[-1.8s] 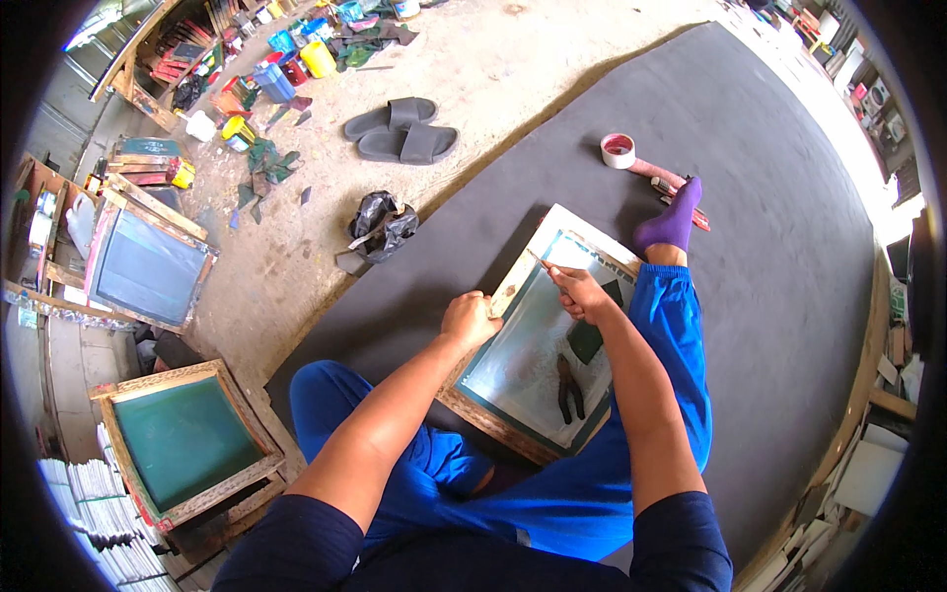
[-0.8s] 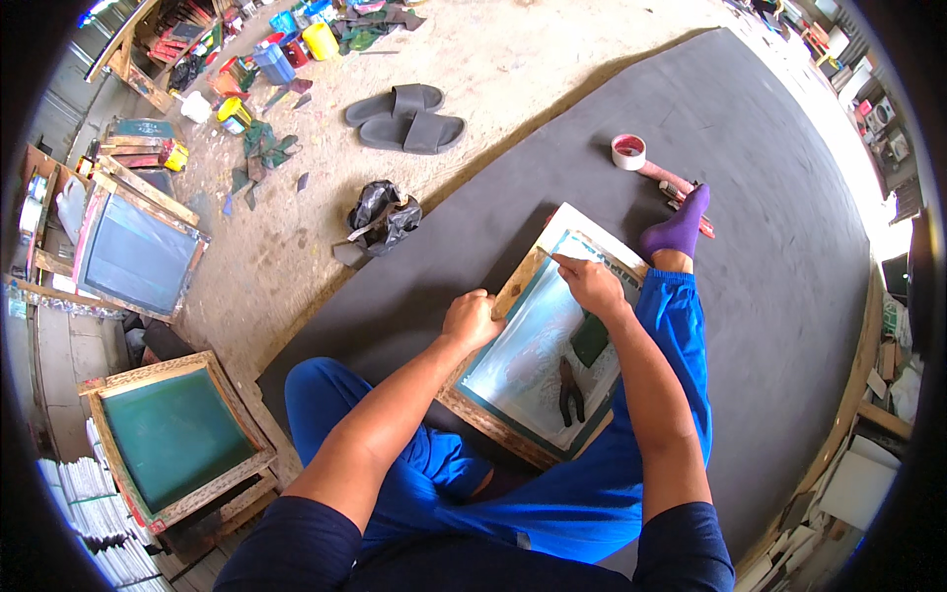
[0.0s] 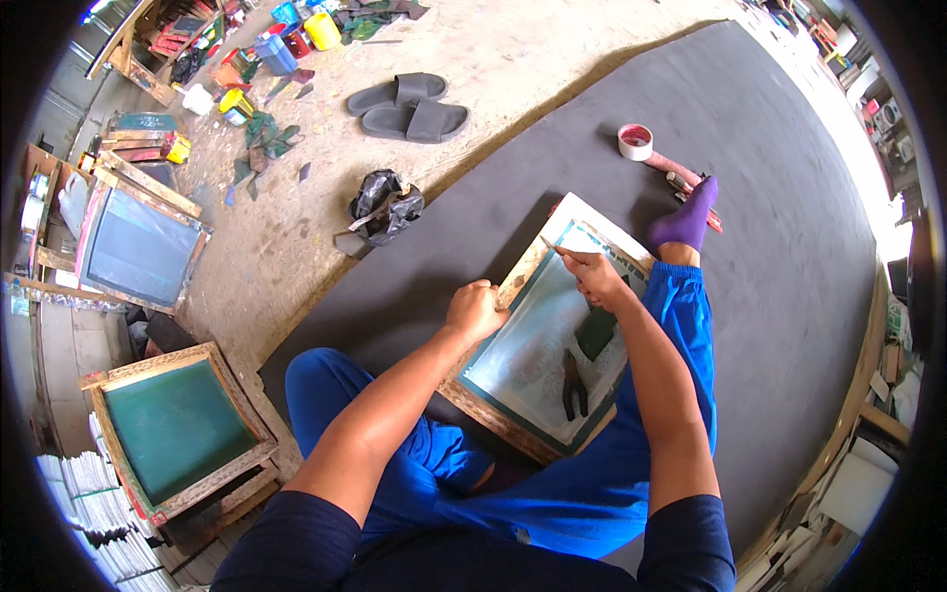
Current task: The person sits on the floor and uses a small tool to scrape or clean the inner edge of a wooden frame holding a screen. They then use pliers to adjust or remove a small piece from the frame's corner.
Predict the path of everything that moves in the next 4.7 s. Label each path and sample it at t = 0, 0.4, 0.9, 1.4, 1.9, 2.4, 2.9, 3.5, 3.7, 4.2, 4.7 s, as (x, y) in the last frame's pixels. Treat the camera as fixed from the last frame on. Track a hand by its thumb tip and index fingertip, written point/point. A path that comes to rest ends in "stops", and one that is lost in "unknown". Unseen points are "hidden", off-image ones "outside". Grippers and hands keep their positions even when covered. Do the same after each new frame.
wooden screen-printing frame with pale mesh: (550, 327) (552, 327) (556, 325) (555, 326) (566, 321) (571, 339) (569, 339) (571, 340) (571, 337) stops
small red-handled screwdriver: (559, 252) (560, 248) (564, 250) (569, 260) (556, 310) (548, 298) (552, 284) (557, 268) (552, 271) (556, 261) (557, 261)
left hand: (510, 309)/(501, 297) (505, 309)/(496, 298) (510, 308)/(502, 294) (513, 317)/(496, 293) (477, 353)/(472, 343) (474, 363)/(462, 344) (519, 310)/(502, 271) (515, 315)/(510, 274) (515, 318)/(510, 274) (516, 317)/(516, 272) (514, 315)/(518, 275)
right hand: (570, 260)/(567, 246) (565, 255)/(558, 248) (567, 256)/(563, 248) (571, 264)/(565, 262) (540, 318)/(552, 324) (538, 305)/(550, 294) (548, 296)/(557, 282) (560, 290)/(562, 268) (558, 295)/(559, 270) (563, 284)/(562, 261) (568, 283)/(564, 260)

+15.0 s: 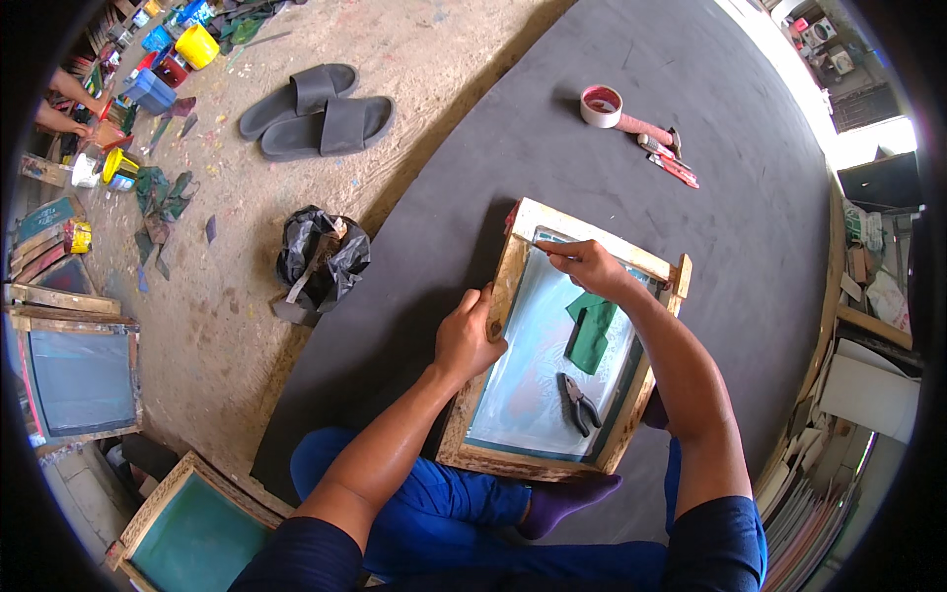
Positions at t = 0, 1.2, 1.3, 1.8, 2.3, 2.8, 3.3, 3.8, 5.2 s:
small red-handled screwdriver: (537, 246) (540, 249) (540, 249) (536, 255) (537, 246) (537, 247) (540, 270) stops
right hand: (552, 260)/(542, 247) (554, 271)/(547, 249) (555, 271)/(547, 248) (553, 274)/(541, 252) (555, 273)/(545, 251) (547, 264)/(542, 242) (555, 291)/(544, 267) (557, 291)/(542, 266) (563, 292)/(544, 266)

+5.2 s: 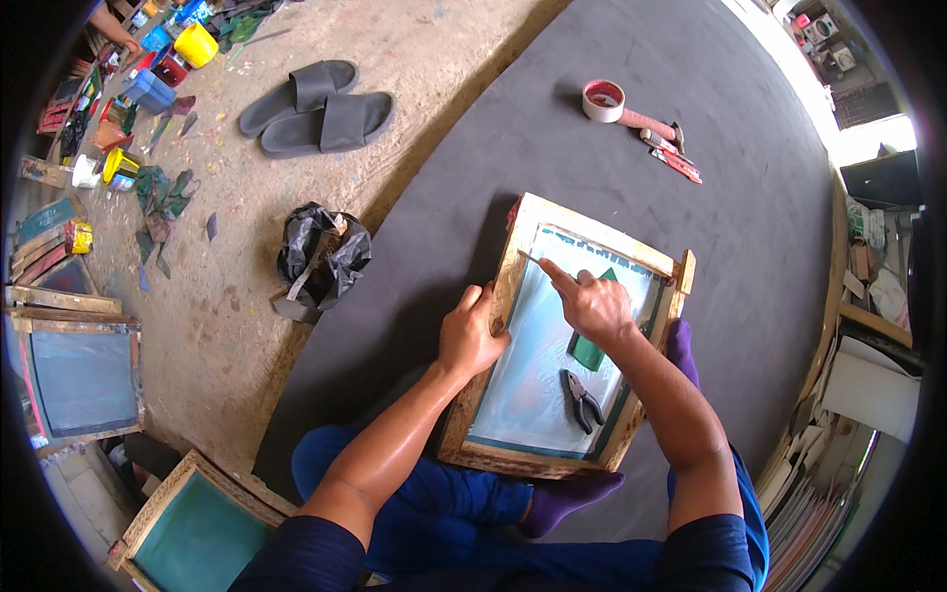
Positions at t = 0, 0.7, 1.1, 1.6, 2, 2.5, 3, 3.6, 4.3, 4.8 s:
small red-handled screwdriver: (540, 262) (539, 262) (533, 259) (542, 271) (539, 271) (537, 270) (537, 269) (536, 267) (542, 283) (538, 281)
right hand: (565, 287)/(546, 261) (557, 285)/(545, 262) (544, 275)/(533, 253) (559, 291)/(548, 264) (561, 292)/(540, 260) (558, 299)/(546, 273) (563, 291)/(547, 271) (551, 284)/(538, 262) (558, 305)/(549, 278) (554, 305)/(543, 274)

